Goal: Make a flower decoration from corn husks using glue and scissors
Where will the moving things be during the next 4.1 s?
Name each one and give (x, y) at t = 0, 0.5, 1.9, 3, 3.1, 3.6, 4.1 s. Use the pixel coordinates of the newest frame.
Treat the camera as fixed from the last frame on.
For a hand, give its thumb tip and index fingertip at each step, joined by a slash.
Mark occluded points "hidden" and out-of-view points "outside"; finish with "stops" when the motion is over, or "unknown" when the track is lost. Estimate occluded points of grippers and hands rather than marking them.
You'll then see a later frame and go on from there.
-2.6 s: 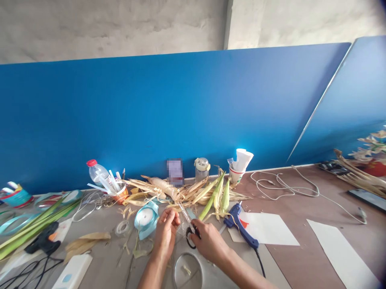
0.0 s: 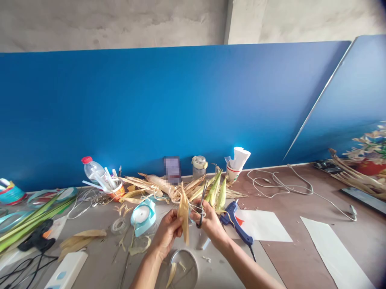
black-handled scissors: (201, 208) (196, 213) (201, 208) (200, 211) (193, 222) (193, 233) (194, 232)
large dried corn husk piece: (184, 213) (180, 206) (185, 208) (173, 202) stops
left hand: (184, 216)/(181, 219) (180, 213)/(180, 211) (185, 217)/(185, 219) (168, 207)/(168, 205) stops
right hand: (191, 214)/(194, 206) (187, 222)/(188, 209) (194, 218)/(194, 204) (194, 225)/(189, 210) (193, 241)/(183, 225) (194, 246)/(185, 242) (193, 243)/(185, 240)

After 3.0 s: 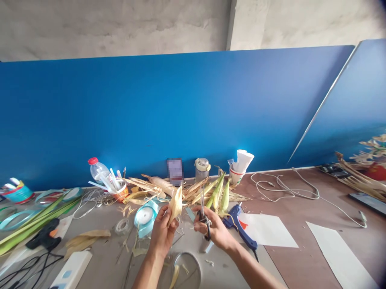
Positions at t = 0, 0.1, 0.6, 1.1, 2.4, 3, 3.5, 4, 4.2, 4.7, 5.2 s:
black-handled scissors: (203, 214) (196, 225) (197, 235) (197, 234) (196, 233) (197, 234) (199, 235) (199, 237) (197, 237) (198, 240) (197, 241)
large dried corn husk piece: (176, 204) (175, 203) (174, 203) (175, 203) (180, 202) (180, 204) (181, 206) (181, 210) (180, 213) (181, 214) (181, 217)
right hand: (197, 227)/(193, 212) (197, 244)/(186, 227) (198, 248)/(188, 245) (196, 245)/(188, 242) (195, 244)/(189, 241) (196, 244)/(190, 242) (198, 245)/(193, 244) (200, 245)/(194, 247) (197, 249)/(194, 249) (195, 252)/(193, 250) (196, 252)/(193, 250)

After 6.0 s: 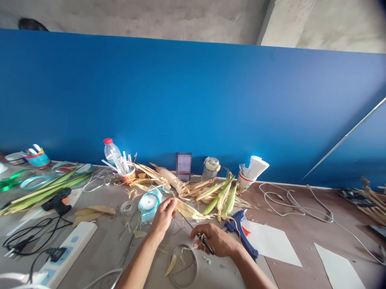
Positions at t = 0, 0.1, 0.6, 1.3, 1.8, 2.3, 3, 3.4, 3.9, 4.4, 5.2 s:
black-handled scissors: (198, 234) (198, 234) (198, 233) (198, 233) (198, 233) (198, 233) (198, 233) (198, 233) (203, 235) (184, 180) (195, 180)
large dried corn husk piece: (188, 210) (187, 210) (187, 208) (187, 209) (188, 209) (189, 210) (189, 210) (189, 210) (181, 207) (179, 212) (181, 214)
left hand: (177, 200)/(179, 204) (177, 199)/(179, 204) (177, 199)/(179, 195) (174, 199)/(176, 196) (176, 199)/(178, 197) (177, 200)/(179, 198) (177, 200)/(179, 199) (176, 200)/(179, 199) (169, 197)/(170, 194) stops
right hand: (195, 246)/(192, 243) (195, 245)/(192, 244) (195, 243)/(193, 244) (195, 244)/(192, 244) (195, 245)/(193, 243) (194, 243)/(192, 243) (194, 243)/(191, 243) (194, 244)/(191, 243) (203, 247)/(196, 243) (190, 188)/(185, 173) (194, 184)/(193, 170)

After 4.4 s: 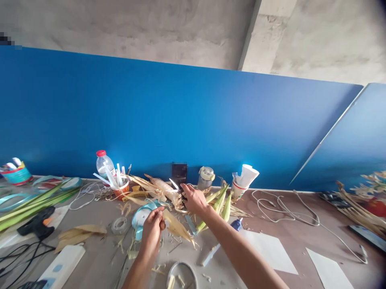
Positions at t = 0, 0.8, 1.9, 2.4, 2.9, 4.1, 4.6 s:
black-handled scissors: (181, 192) (192, 191) (199, 255) (197, 254) (194, 251) stops
large dried corn husk piece: (177, 226) (179, 227) (183, 230) (185, 231) (187, 230) stops
left hand: (164, 210)/(164, 208) (166, 209)/(166, 208) (172, 213)/(172, 209) (174, 214)/(174, 211) (175, 215)/(175, 207) stops
right hand: (187, 200)/(181, 184) (191, 195)/(189, 181) (199, 267)/(188, 268) (192, 266)/(183, 262) (188, 264)/(181, 258) (191, 259)/(185, 256) (195, 259)/(188, 260)

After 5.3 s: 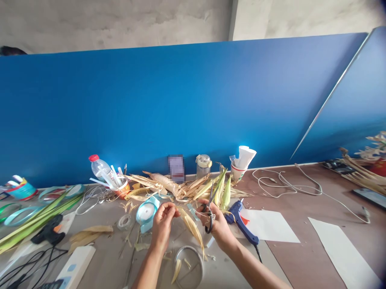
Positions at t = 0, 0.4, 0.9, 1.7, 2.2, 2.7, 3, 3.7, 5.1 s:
black-handled scissors: (209, 210) (205, 207) (212, 200) (203, 208) (201, 210) (203, 208) (206, 206) (207, 204) (195, 181)
large dried corn husk piece: (191, 225) (192, 226) (192, 226) (192, 226) (194, 228) (197, 231) (186, 211) (182, 208) (182, 209)
left hand: (174, 207)/(173, 206) (179, 208)/(180, 210) (187, 240)/(186, 243) (183, 231)/(190, 231) (183, 218)/(189, 219) (189, 226)/(194, 223) (177, 209)/(178, 209) (168, 205)/(166, 204) (172, 206)/(172, 206)
right hand: (199, 216)/(199, 203) (194, 210)/(195, 197) (203, 201)/(203, 196) (199, 212)/(196, 202) (199, 213)/(195, 204) (199, 213)/(196, 204) (200, 210)/(197, 200) (200, 203)/(201, 191) (193, 186)/(189, 173)

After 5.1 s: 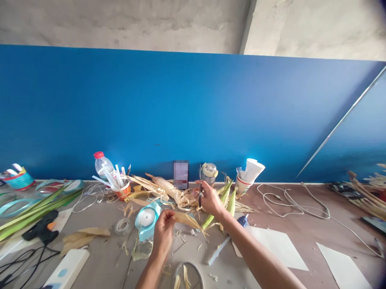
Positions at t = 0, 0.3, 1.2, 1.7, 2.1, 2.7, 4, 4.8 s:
black-handled scissors: (200, 190) (209, 217) (216, 214) (215, 214) (214, 216) (228, 213) (193, 239) (195, 240)
large dried corn husk piece: (187, 220) (187, 216) (194, 220) (194, 217) (193, 224) (181, 207) (189, 210) (189, 210)
left hand: (175, 215)/(174, 214) (175, 215)/(173, 213) (176, 212)/(180, 215) (192, 228)/(192, 230) (174, 210)/(180, 221) (172, 211)/(170, 212) (179, 214)/(177, 220) (180, 215)/(177, 220)
right hand: (198, 195)/(195, 181) (203, 221)/(199, 208) (207, 218)/(205, 210) (207, 216)/(206, 209) (207, 222)/(204, 214) (216, 215)/(215, 199) (187, 246)/(187, 241) (188, 242)/(187, 239)

